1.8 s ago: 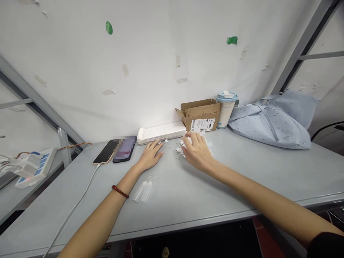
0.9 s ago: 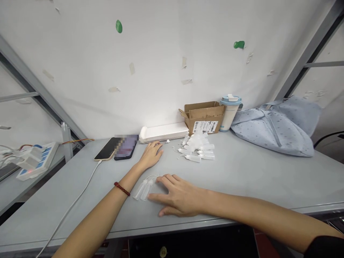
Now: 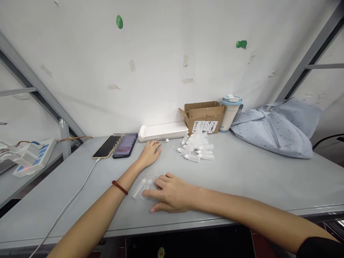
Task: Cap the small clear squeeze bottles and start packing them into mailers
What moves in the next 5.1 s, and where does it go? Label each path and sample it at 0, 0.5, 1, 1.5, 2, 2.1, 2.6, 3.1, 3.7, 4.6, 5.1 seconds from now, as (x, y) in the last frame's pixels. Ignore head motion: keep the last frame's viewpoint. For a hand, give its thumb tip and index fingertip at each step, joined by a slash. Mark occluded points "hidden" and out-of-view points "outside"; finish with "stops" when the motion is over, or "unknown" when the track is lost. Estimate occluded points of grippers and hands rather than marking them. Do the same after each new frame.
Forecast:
small clear squeeze bottle: (146, 188) (158, 180) (171, 166) (170, 162) (168, 163) (168, 163) (170, 162) (170, 164) (171, 161) (170, 160) (173, 157)
white needle-tip cap: hidden hidden (156, 151) (162, 152) (166, 153) (166, 154) (166, 157) (166, 161) (167, 160) (164, 158) (168, 156)
left hand: (160, 148)/(162, 144) (160, 149)/(162, 145) (156, 151)/(160, 151) (165, 153)/(164, 153) (168, 154)/(169, 154) (168, 154)/(168, 156) (167, 155)/(155, 162) (171, 157)/(155, 165) (169, 160)/(170, 162) (170, 152)/(157, 164) (170, 153)/(166, 161)
right hand: (151, 214)/(143, 193) (156, 200)/(159, 191) (171, 176)/(173, 175) (172, 172)/(171, 172) (174, 171)/(169, 173) (174, 171)/(169, 173) (177, 172)/(172, 171) (176, 176)/(175, 173) (179, 169)/(175, 171) (180, 167)/(177, 169) (181, 160)/(177, 165)

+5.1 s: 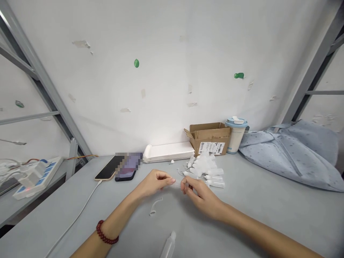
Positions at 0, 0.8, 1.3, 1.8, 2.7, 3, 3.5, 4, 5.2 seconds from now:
left hand: (176, 179)/(172, 187) (175, 172)/(175, 187) (176, 175)/(177, 186) (180, 181)/(179, 190) (178, 174)/(178, 187) (178, 174)/(176, 190) (181, 178)/(179, 193) (181, 186)/(183, 196) (180, 176)/(181, 190)
right hand: (188, 187)/(184, 193) (186, 185)/(183, 191) (186, 181)/(182, 187) (190, 184)/(185, 191) (192, 181)/(185, 181) (188, 183)/(181, 176) (187, 184)/(182, 179) (185, 184)/(188, 195) (188, 184)/(183, 177)

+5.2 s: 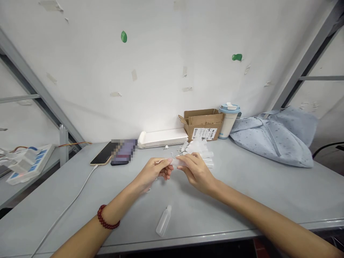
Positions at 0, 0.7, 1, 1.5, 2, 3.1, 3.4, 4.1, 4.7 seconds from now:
small clear squeeze bottle: (176, 163) (179, 165) (177, 162) (196, 148) hidden hidden hidden hidden hidden
small clear squeeze bottle: (163, 221) (163, 221) (163, 221) (163, 221) (163, 221) (170, 178) stops
white needle-tip cap: (171, 162) (174, 165) (173, 163) (190, 145) hidden hidden hidden hidden hidden
left hand: (172, 158)/(173, 171) (175, 165)/(174, 176) (171, 167)/(166, 176) (153, 190)/(150, 186) (151, 191)/(154, 189) (171, 171)/(172, 171) (172, 168)/(173, 169) (173, 172)/(174, 170) (171, 172)/(171, 177)
right hand: (180, 165)/(176, 159) (179, 162)/(188, 171) (180, 160)/(180, 164) (198, 145)/(195, 140) (188, 154)/(185, 150) (173, 189)/(172, 188) (172, 189)/(173, 189) stops

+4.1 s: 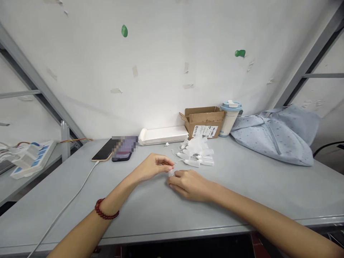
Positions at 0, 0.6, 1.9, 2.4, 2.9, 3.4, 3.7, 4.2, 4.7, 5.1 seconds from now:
white needle-tip cap: (167, 144) (167, 144) (167, 144) (167, 144) (166, 146) (165, 162) (166, 166) (169, 167) (171, 169) (171, 170)
left hand: (173, 169)/(175, 167) (172, 168)/(172, 173) (171, 161)/(169, 164) (168, 153)/(168, 146) (165, 149)/(170, 148) (167, 162)/(166, 161) (170, 166)/(173, 164) (171, 167)/(169, 168) (172, 170)/(171, 170) (173, 163)/(169, 174)
right hand: (172, 186)/(172, 187) (172, 186)/(172, 187) (176, 175)/(168, 165) (174, 174)/(168, 168) (174, 174)/(169, 167) (174, 173)/(169, 166) stops

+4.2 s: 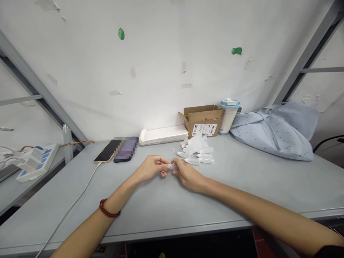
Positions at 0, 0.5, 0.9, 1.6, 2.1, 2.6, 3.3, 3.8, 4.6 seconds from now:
left hand: (172, 166)/(170, 167) (173, 169)/(171, 169) (173, 163)/(170, 173) (174, 163)/(173, 172) (174, 167)/(173, 170) (171, 160)/(168, 166) (172, 162)/(169, 173) (173, 167)/(174, 172) (172, 164)/(166, 176)
right hand: (175, 172)/(170, 165) (176, 174)/(170, 165) (175, 172)/(171, 164) (174, 171)/(171, 163) (174, 171)/(171, 162) (174, 168)/(173, 163) (175, 168)/(174, 169) (174, 163)/(180, 173) (174, 170)/(177, 173)

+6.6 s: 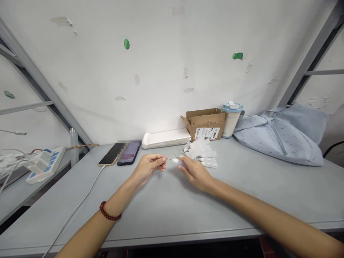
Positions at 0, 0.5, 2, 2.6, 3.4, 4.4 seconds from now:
small clear squeeze bottle: (180, 163) (179, 164) (179, 171) (178, 168) (178, 168) (177, 164)
white needle-tip cap: (175, 161) (175, 162) (175, 170) (174, 166) (174, 165) (171, 163)
thin clear cap tether with ring: (169, 160) (170, 164) (171, 172) (170, 170) (170, 169) (167, 168)
left hand: (167, 159)/(168, 161) (167, 161)/(169, 161) (172, 169)/(172, 171) (171, 161)/(171, 167) (171, 163)/(170, 167) (169, 162)/(167, 166)
right hand: (180, 166)/(177, 162) (179, 168)/(177, 163) (178, 175)/(176, 171) (178, 172)/(176, 168) (177, 171)/(175, 166) (180, 167)/(178, 163)

